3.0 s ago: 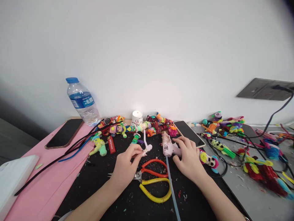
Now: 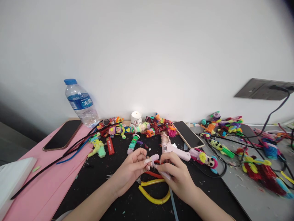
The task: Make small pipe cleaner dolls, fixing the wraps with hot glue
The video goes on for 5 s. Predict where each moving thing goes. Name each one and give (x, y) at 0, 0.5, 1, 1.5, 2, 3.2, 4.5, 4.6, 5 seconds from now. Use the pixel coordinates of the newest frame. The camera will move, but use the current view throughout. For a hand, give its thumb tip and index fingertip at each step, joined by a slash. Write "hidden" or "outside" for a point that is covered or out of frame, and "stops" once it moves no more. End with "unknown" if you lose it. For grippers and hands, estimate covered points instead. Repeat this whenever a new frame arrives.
pale pink pipe cleaner doll piece: (153, 159) (154, 161) (155, 162) (154, 158) (156, 162) (149, 155) (146, 150) stops
pale pink hot glue gun: (169, 147) (169, 147) (169, 147) (169, 147) (169, 147) (167, 148) (166, 156) stops
left hand: (150, 159)/(147, 156) (151, 163)/(149, 157) (150, 165)/(149, 159) (153, 159)/(151, 160) (150, 166)/(154, 165) (147, 158)/(149, 159) (144, 153)/(145, 151) stops
right hand: (162, 168)/(157, 172) (161, 168)/(156, 172) (161, 168)/(156, 171) (165, 163)/(161, 164) (163, 164)/(161, 167) (174, 154)/(169, 147) (163, 160)/(167, 163) (163, 160)/(165, 162) (163, 159)/(167, 164)

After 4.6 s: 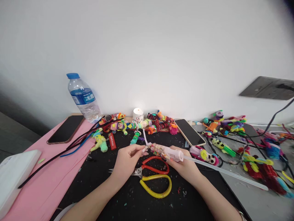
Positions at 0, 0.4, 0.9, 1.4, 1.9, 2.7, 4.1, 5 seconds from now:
pale pink pipe cleaner doll piece: (147, 146) (147, 145) (145, 144) (143, 141) (163, 168) (161, 168) (152, 156) (152, 154)
pale pink hot glue gun: (168, 153) (167, 152) (167, 154) (170, 144) stops
left hand: (146, 149)/(147, 148) (145, 149)/(147, 149) (142, 147)/(145, 147) (139, 143)/(140, 143) (156, 166)/(161, 172) (155, 167)/(158, 173) (149, 152)/(144, 164) (150, 151)/(146, 160)
right hand: (165, 157)/(167, 159) (164, 156)/(169, 160) (163, 158)/(171, 162) (177, 151)/(172, 142) (167, 154)/(164, 151) (164, 154)/(165, 162) (163, 163)/(157, 162) (156, 164)/(153, 167)

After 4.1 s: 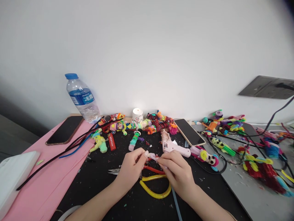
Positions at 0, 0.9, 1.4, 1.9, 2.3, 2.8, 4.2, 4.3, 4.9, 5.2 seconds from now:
pale pink pipe cleaner doll piece: (152, 156) (152, 154) (155, 158) (158, 166) (155, 159) (153, 159) (146, 147) (146, 148) (144, 146) (143, 145)
pale pink hot glue gun: (169, 144) (169, 144) (169, 144) (169, 144) (169, 144) (169, 144) (168, 144) (168, 144) (175, 141) (173, 150)
left hand: (149, 152)/(144, 164) (150, 152)/(146, 160) (151, 156)/(146, 161) (154, 164)/(155, 173) (149, 158)/(156, 162) (155, 162)/(154, 150) (145, 150)/(144, 146) (145, 149)/(144, 145) (144, 148)/(145, 144) (142, 146)/(144, 144)
right hand: (163, 163)/(156, 162) (156, 165)/(153, 167) (159, 160)/(156, 164) (163, 160)/(159, 161) (163, 159)/(158, 161) (163, 161)/(156, 160) (176, 153)/(172, 140) (176, 153)/(172, 141) (173, 147)/(171, 141) (167, 155)/(167, 154)

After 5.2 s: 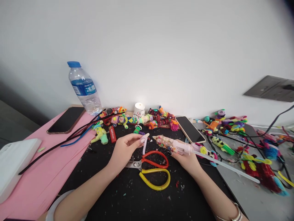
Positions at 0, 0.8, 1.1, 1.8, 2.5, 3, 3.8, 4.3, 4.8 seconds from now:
pale pink pipe cleaner doll piece: (144, 139) (146, 142) (146, 142) (146, 143) (147, 143) (147, 144) (144, 139) (143, 137) (150, 146)
pale pink hot glue gun: (175, 145) (170, 147) (171, 147) (171, 146) (171, 146) (171, 146) (170, 137) (168, 143) (168, 141)
left hand: (144, 140)/(145, 138) (147, 141)/(147, 140) (148, 141)/(147, 141) (148, 141)/(147, 141) (148, 143)/(147, 141) (146, 145)/(146, 142) (144, 140)/(143, 139) (144, 137)/(142, 138) (149, 146)/(148, 148)
right hand: (168, 150)/(168, 149) (167, 153)/(167, 153) (167, 152)/(167, 152) (167, 152)/(165, 150) (166, 151)/(162, 146) (166, 152)/(162, 145) (171, 146)/(171, 134) (180, 149)/(173, 141) (171, 150)/(166, 145)

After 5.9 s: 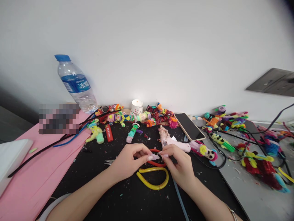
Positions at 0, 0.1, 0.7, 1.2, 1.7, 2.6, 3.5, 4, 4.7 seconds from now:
pale pink pipe cleaner doll piece: (154, 157) (154, 157) (155, 160) (155, 158) (152, 155) (151, 149) (152, 157) (153, 158) (157, 166)
left hand: (153, 157)/(154, 159) (153, 157)/(154, 159) (152, 159)/(154, 160) (152, 159)/(154, 158) (154, 156)/(152, 153) (150, 150)/(147, 147) (151, 157)/(152, 156) (152, 158)/(153, 156) (153, 166)/(156, 152)
right hand: (164, 154)/(161, 157) (164, 154)/(162, 158) (162, 153)/(162, 157) (162, 153)/(163, 157) (163, 154)/(161, 158) (159, 157)/(155, 160) (160, 154)/(159, 157) (161, 153)/(160, 157) (159, 157)/(157, 154)

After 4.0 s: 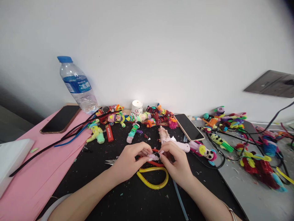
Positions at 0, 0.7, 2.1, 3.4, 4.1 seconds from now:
pale pink pipe cleaner doll piece: (153, 158) (157, 166) (152, 152) (145, 141) (145, 141)
left hand: (152, 157)/(153, 156) (153, 166)/(156, 152) (149, 151)/(148, 137) (144, 141)/(141, 135) (144, 142)/(143, 139)
right hand: (161, 153)/(160, 156) (159, 157)/(157, 153) (181, 138)/(180, 141) (161, 160)/(158, 157) (168, 147)/(165, 145)

